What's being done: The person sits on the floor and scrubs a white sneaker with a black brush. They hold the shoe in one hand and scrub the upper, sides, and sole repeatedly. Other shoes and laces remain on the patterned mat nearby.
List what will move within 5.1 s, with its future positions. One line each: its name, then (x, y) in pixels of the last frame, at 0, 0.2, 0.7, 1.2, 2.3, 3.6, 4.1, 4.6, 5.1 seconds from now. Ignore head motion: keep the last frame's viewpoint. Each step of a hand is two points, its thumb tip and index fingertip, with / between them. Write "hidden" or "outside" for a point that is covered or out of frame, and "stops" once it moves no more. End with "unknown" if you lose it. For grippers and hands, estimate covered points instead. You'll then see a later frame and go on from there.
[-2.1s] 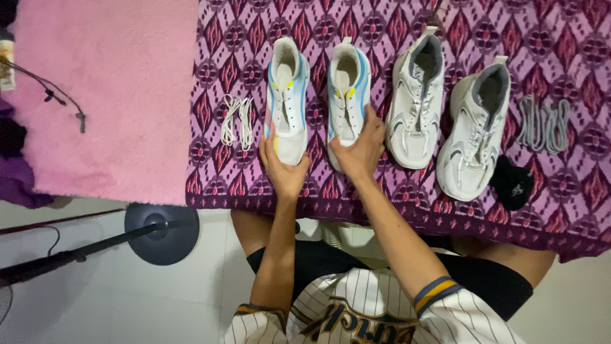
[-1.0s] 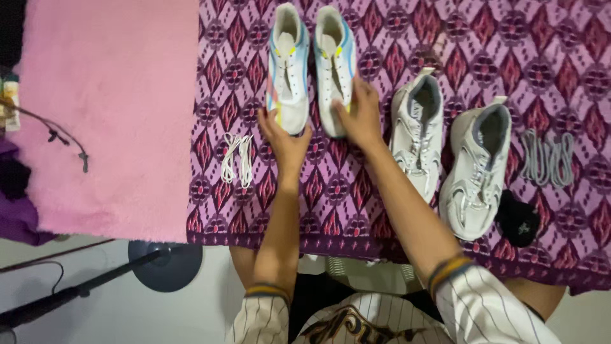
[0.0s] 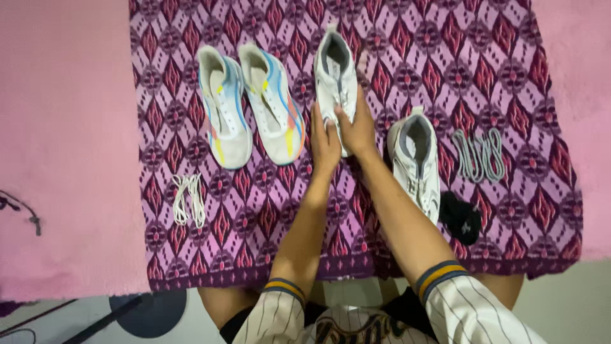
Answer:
white sneaker with gray trim: (336, 89) (335, 89) (344, 128) stops
white sneaker with gray trim: (414, 172) (414, 172) (407, 165) (399, 177) (358, 204) (362, 181) (354, 179) stops
black cloth-like scrubber: (460, 218) (460, 218) (460, 218) (460, 218) (460, 218) (343, 199) (404, 173) (332, 205) (420, 177)
left hand: (331, 120)/(316, 102) (329, 121)/(314, 103) (430, 234)/(387, 193) (360, 243)/(352, 202) (323, 242)/(297, 202) (326, 227)/(303, 193) (324, 219)/(303, 190) (323, 226)/(307, 194) (322, 221)/(307, 191)
right hand: (338, 108)/(359, 80) (336, 111)/(356, 83) (413, 138)/(431, 112) (457, 169)/(449, 156) (424, 209)/(429, 196) (344, 232)/(349, 224) (402, 203)/(410, 198) (337, 236)/(341, 231) (416, 206)/(423, 202)

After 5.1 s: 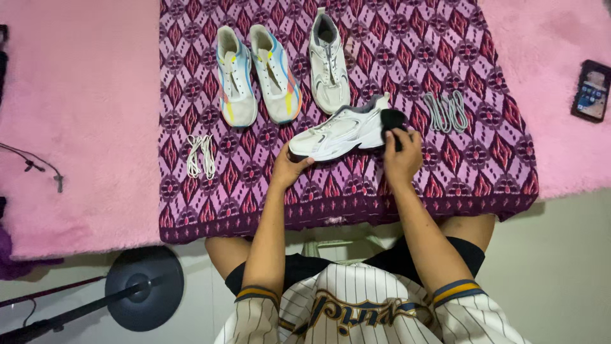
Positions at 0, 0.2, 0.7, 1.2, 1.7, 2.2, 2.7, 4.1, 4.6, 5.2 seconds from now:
black cloth-like scrubber: (392, 121) (406, 119) (333, 127) (391, 105) (321, 132) (381, 111) (301, 145) (332, 128) (301, 151) (356, 121)
right hand: (388, 133)/(394, 131) (399, 120)/(401, 118) (331, 144)/(336, 134) (379, 117)/(386, 114) (326, 147)/(327, 137) (376, 125)/(383, 122) (308, 156)/(309, 148) (337, 139)/(340, 130) (310, 164)/(309, 153) (361, 137)/(362, 126)

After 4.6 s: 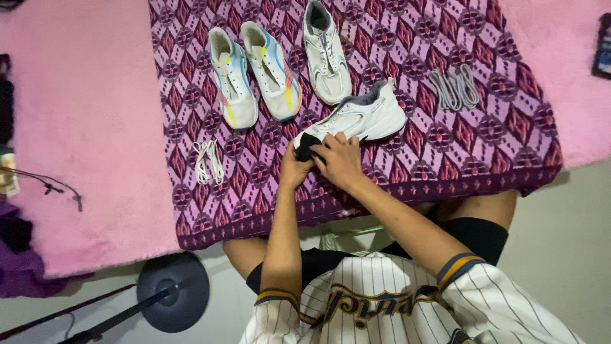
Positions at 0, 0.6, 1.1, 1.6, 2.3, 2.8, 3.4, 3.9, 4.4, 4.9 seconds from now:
black cloth-like scrubber: (306, 147) (360, 110) (304, 137) (323, 116) (329, 116) (300, 146) (377, 108) (292, 145) (340, 124) (398, 91)
left hand: (321, 158)/(305, 137) (321, 156)/(305, 135) (317, 155)/(302, 137) (320, 155)/(304, 135) (320, 155)/(304, 134) (315, 154)/(301, 137) (316, 151)/(304, 134) (306, 149)/(303, 145) (314, 149)/(303, 135) (310, 146)/(304, 133)
right hand: (317, 159)/(315, 147) (367, 125)/(367, 114) (313, 146)/(313, 137) (328, 127)/(331, 117) (339, 127)/(339, 118) (311, 157)/(309, 147) (385, 120)/(386, 111) (302, 150)/(299, 143) (349, 140)/(348, 128) (395, 97)/(401, 95)

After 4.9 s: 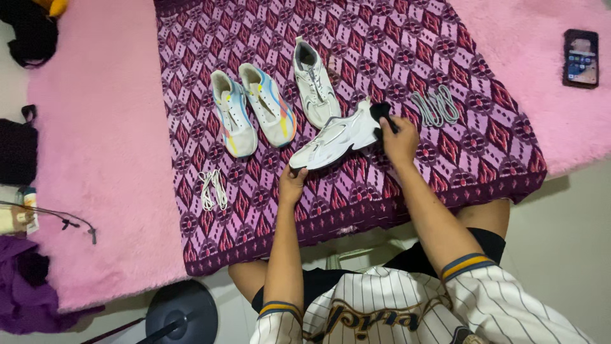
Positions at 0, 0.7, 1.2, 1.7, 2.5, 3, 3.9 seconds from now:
black cloth-like scrubber: (381, 114) (344, 132) (332, 119) (294, 168) (347, 122) (338, 145) (313, 162)
right hand: (379, 120)/(385, 117) (351, 143)/(352, 134) (346, 137)/(339, 126) (301, 177)/(299, 167) (355, 128)/(351, 138) (340, 151)/(342, 151) (317, 165)/(319, 162)

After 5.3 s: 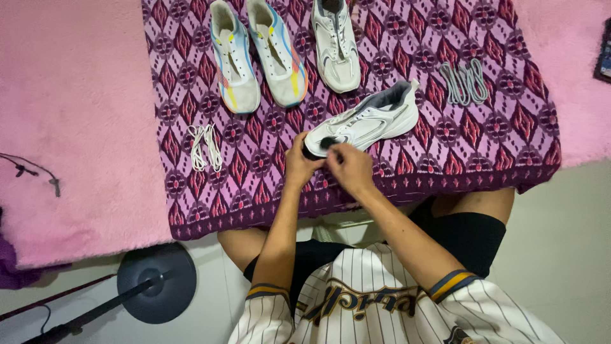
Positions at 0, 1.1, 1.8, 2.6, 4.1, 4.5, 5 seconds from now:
white sneaker with gray trim: (364, 120) (366, 121) (366, 123) (365, 119) (359, 106) (363, 111) (362, 114)
black cloth-like scrubber: (328, 143) (328, 125) (303, 155) (325, 146) (347, 122) (344, 118) (299, 151)
left hand: (330, 157)/(310, 132) (331, 163)/(312, 135) (313, 148)/(310, 132) (326, 155)/(310, 130) (320, 143)/(309, 127) (328, 150)/(310, 132) (314, 148)/(310, 133)
right hand: (328, 155)/(329, 151) (332, 129)/(336, 127) (307, 162)/(310, 161) (328, 152)/(330, 149) (353, 123)/(353, 121) (344, 123)/(348, 122) (294, 155)/(295, 149)

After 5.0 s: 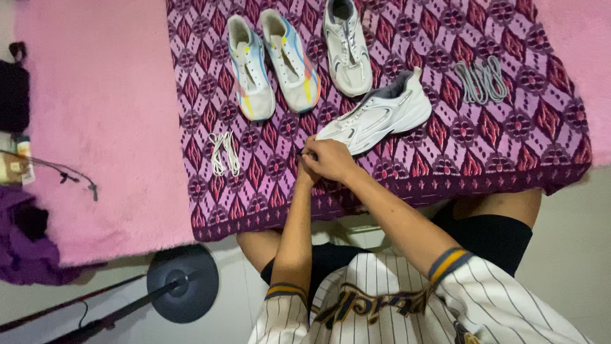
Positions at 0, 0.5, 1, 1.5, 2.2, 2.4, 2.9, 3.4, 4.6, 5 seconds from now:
black cloth-like scrubber: (311, 155) (362, 114) (316, 144) (385, 100) (314, 151) (367, 110) (356, 114) (320, 150) (383, 93) (352, 121)
right hand: (306, 159)/(308, 152) (366, 118)/(369, 117) (322, 143)/(325, 142) (390, 102)/(393, 100) (320, 153)/(321, 150) (374, 112)/(371, 110) (360, 118)/(366, 116) (317, 150)/(321, 147) (386, 93)/(391, 91) (357, 126)/(361, 125)

